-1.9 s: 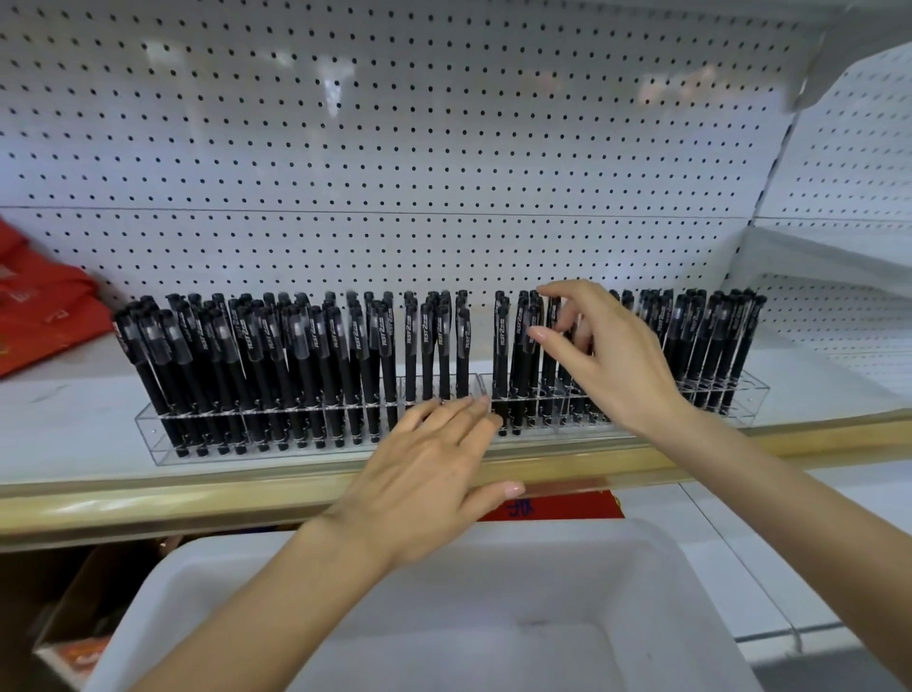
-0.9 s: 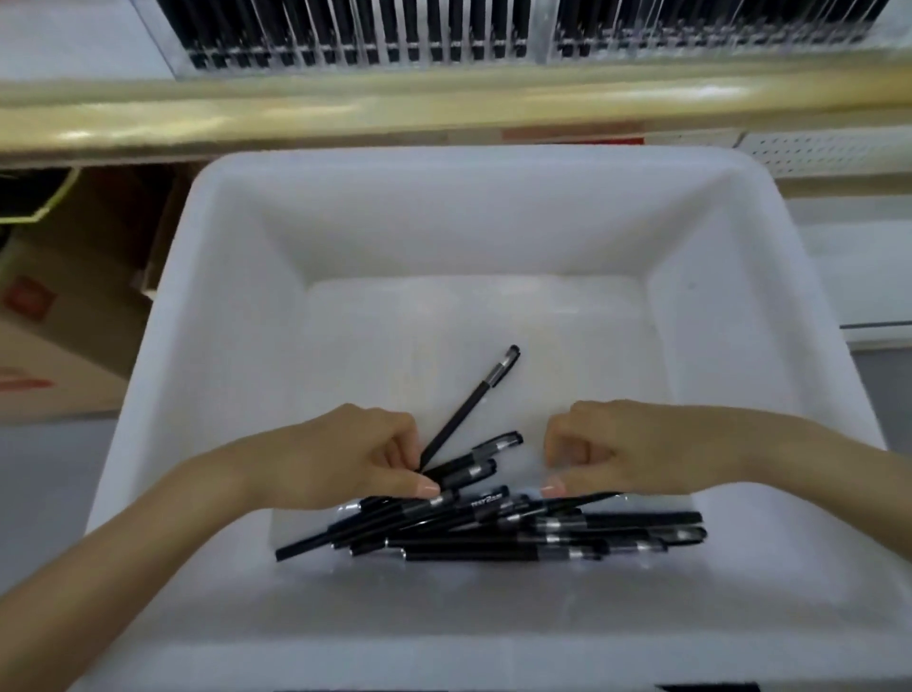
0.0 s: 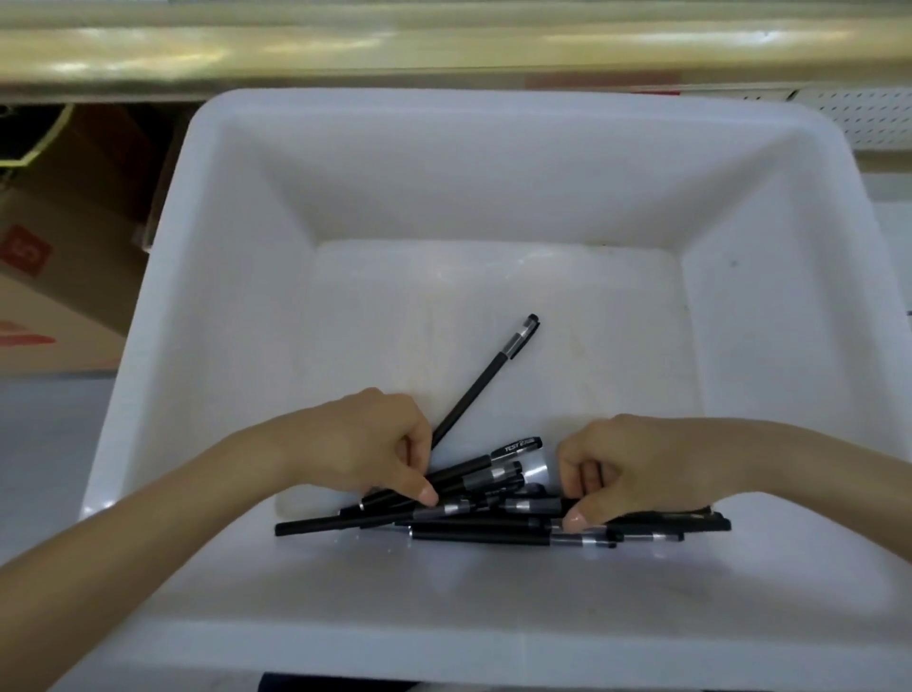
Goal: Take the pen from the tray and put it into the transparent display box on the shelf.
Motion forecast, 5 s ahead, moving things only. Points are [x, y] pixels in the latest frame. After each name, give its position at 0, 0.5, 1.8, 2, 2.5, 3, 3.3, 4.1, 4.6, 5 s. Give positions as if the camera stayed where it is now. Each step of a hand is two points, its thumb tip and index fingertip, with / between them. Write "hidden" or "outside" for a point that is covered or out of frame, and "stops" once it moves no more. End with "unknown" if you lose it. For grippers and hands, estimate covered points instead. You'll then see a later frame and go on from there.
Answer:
black gel pen: [616, 515] [602, 429] outside outside outside outside outside hidden hidden hidden
black gel pen: [445, 477] [474, 390] outside outside outside outside outside outside outside outside
left hand: [446, 497]/[421, 485] [451, 420]/[448, 417] outside outside outside outside outside outside [674, 41]/[648, 12] outside
right hand: [552, 523]/[571, 504] [562, 439]/[581, 422] outside outside outside outside outside outside outside outside

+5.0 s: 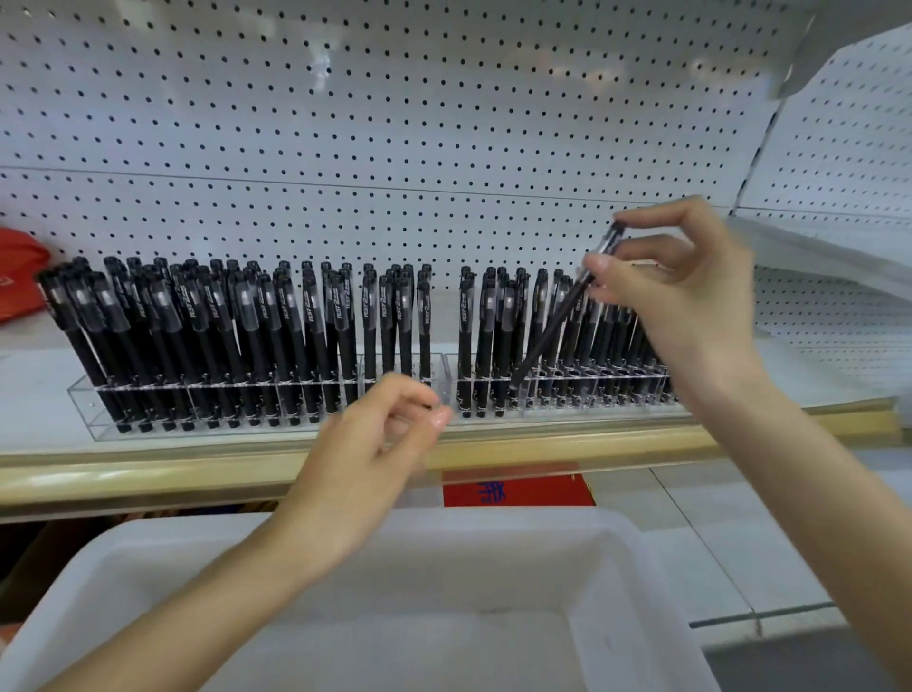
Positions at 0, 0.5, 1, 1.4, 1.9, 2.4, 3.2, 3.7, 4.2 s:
black gel pen: [566, 307] [554, 316] [528, 341] [527, 347] hidden hidden hidden hidden hidden
left hand: [449, 413]/[449, 409] [500, 427]/[489, 355] [505, 434]/[487, 375] [503, 437]/[488, 387] [465, 626]/[454, 534] outside outside outside outside
right hand: [587, 260]/[616, 227] [562, 277]/[587, 253] [526, 311]/[529, 287] [528, 309]/[532, 269] [489, 548]/[485, 457] outside outside outside outside

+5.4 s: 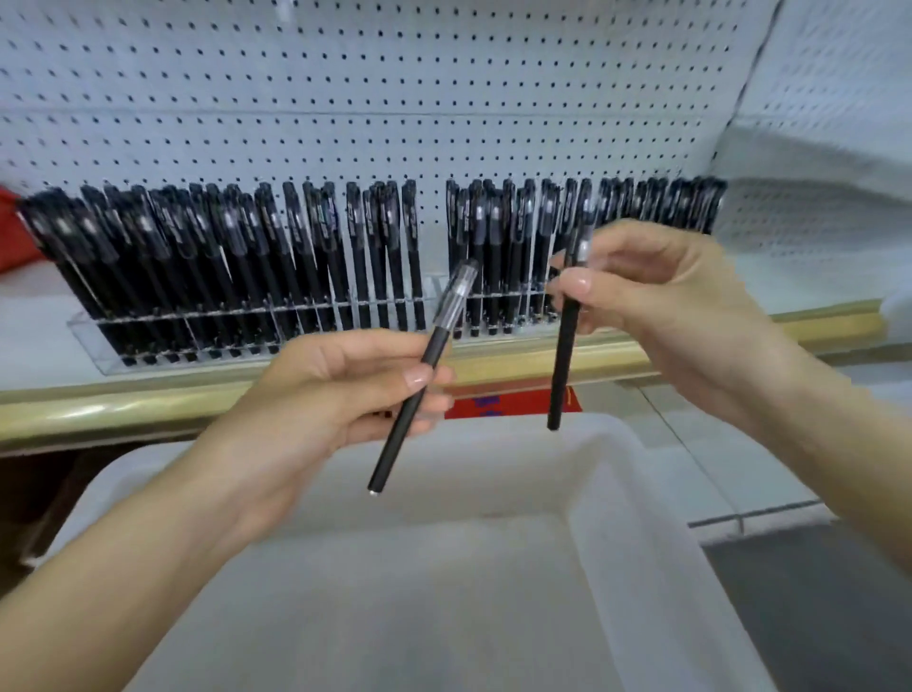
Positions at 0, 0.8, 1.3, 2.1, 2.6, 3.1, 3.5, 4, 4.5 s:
black gel pen: [423, 377] [471, 320] [485, 327] [509, 336] [606, 198] [562, 246] [553, 258] hidden hidden
black gel pen: [569, 328] [556, 221] [535, 257] hidden hidden hidden hidden hidden hidden
left hand: [425, 380]/[449, 351] [486, 300]/[489, 315] [504, 310]/[504, 324] [536, 323]/[518, 329] [492, 341]/[444, 320] [494, 360]/[436, 333] [507, 362]/[465, 298] [445, 514]/[409, 446] outside
right hand: [560, 286]/[577, 269] [561, 187]/[576, 149] [538, 213]/[535, 178] [514, 275]/[509, 241] [617, 150]/[655, 120] [564, 201]/[580, 184] [555, 225]/[561, 183] [534, 401]/[530, 335] outside

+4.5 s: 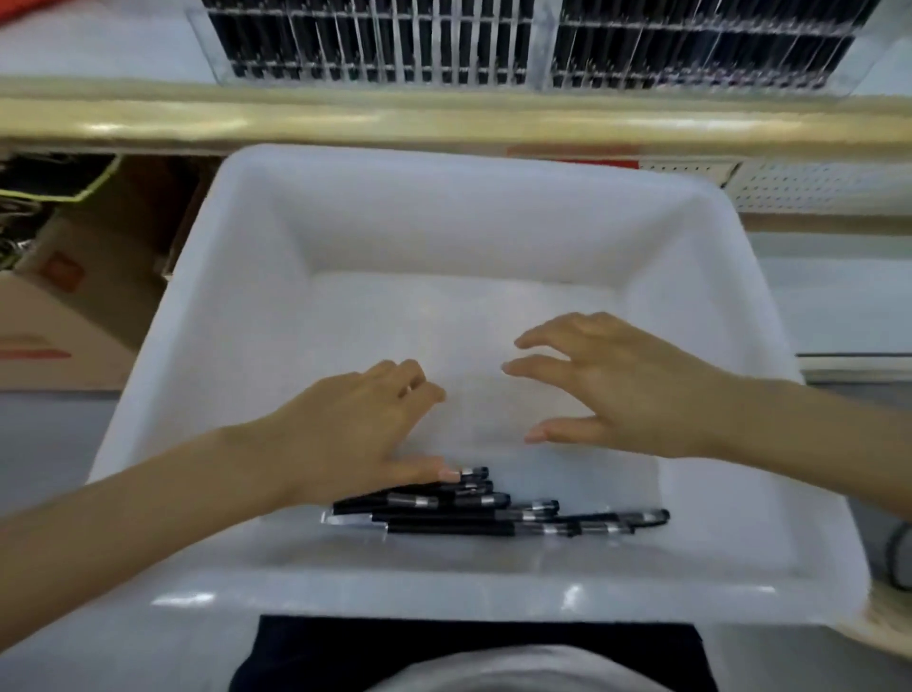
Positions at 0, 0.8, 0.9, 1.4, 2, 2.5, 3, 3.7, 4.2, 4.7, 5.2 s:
black gel pen: [406, 492] [406, 492] [406, 492] [404, 503] [414, 446] [489, 191] [619, 45] [577, 90] [580, 91] [604, 76] [657, 49]
black gel pen: hidden hidden hidden [488, 523] [508, 445] [615, 228] outside outside outside outside hidden
left hand: [459, 470]/[455, 386] [459, 509]/[406, 499] [454, 499]/[407, 498] [440, 512]/[417, 501] [451, 439]/[432, 437] [524, 189]/[524, 179] [653, 14]/[655, 10] [600, 60]/[605, 51] [602, 61]/[605, 48] [629, 39]/[631, 34] [676, 19]/[688, 16]
right hand: [529, 429]/[518, 375] [503, 523]/[514, 516] [505, 525]/[516, 517] [503, 533]/[518, 516] [521, 426]/[526, 428] [640, 201]/[610, 192] outside outside outside outside outside

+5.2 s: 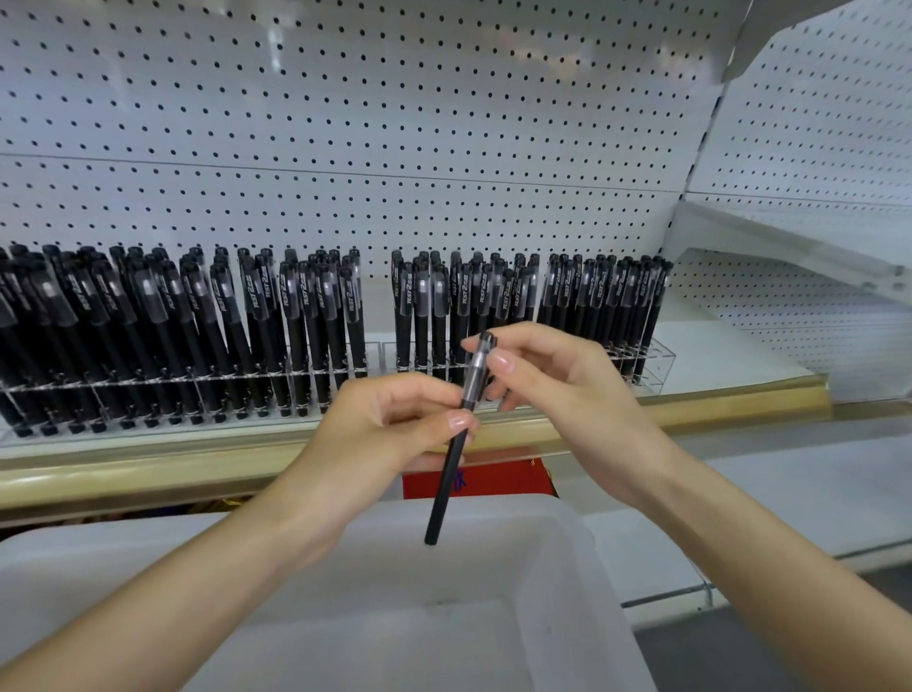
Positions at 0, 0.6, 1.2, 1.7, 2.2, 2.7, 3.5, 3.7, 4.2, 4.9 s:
black gel pen: [460, 438] [507, 401] [565, 297] [538, 328] hidden hidden hidden hidden hidden hidden
left hand: [471, 416]/[483, 409] [480, 399]/[500, 402] [469, 441]/[444, 390] [457, 443]/[427, 411] [454, 482]/[448, 397] outside/[261, 687] outside outside outside outside
right hand: [490, 360]/[464, 351] [515, 333]/[520, 274] [567, 265]/[605, 241] [539, 299]/[541, 261] [526, 346]/[525, 286] outside/[407, 636] outside outside outside outside

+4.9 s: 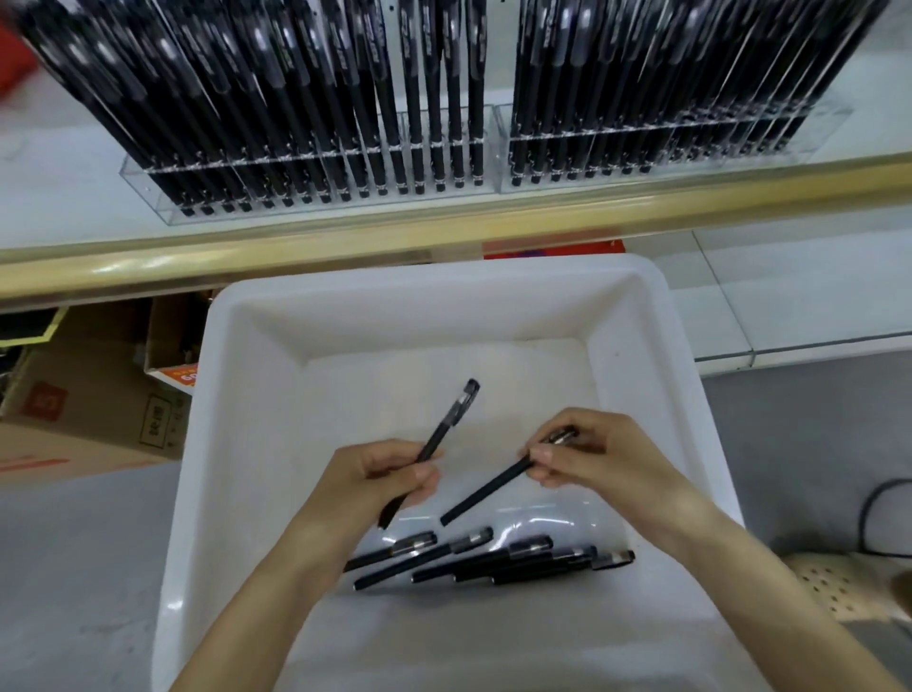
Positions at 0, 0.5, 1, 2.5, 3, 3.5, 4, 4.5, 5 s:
black gel pen: [429, 454] [511, 241] [559, 177] [736, 87] outside [744, 62] hidden hidden hidden
black gel pen: [509, 475] [731, 180] [789, 5] hidden hidden hidden hidden hidden hidden
left hand: [428, 470]/[442, 456] [518, 255]/[519, 255] [570, 192]/[577, 183] [648, 156]/[647, 158] [616, 160]/[570, 119] [607, 173]/[564, 109] [505, 353]/[490, 281] [427, 541]/[391, 560] [404, 584]/[394, 579]
right hand: [532, 456]/[530, 451] [810, 111]/[809, 69] outside outside outside [756, 27]/outside [674, 209]/[691, 141] [524, 573]/[551, 560] [524, 586]/[532, 578]

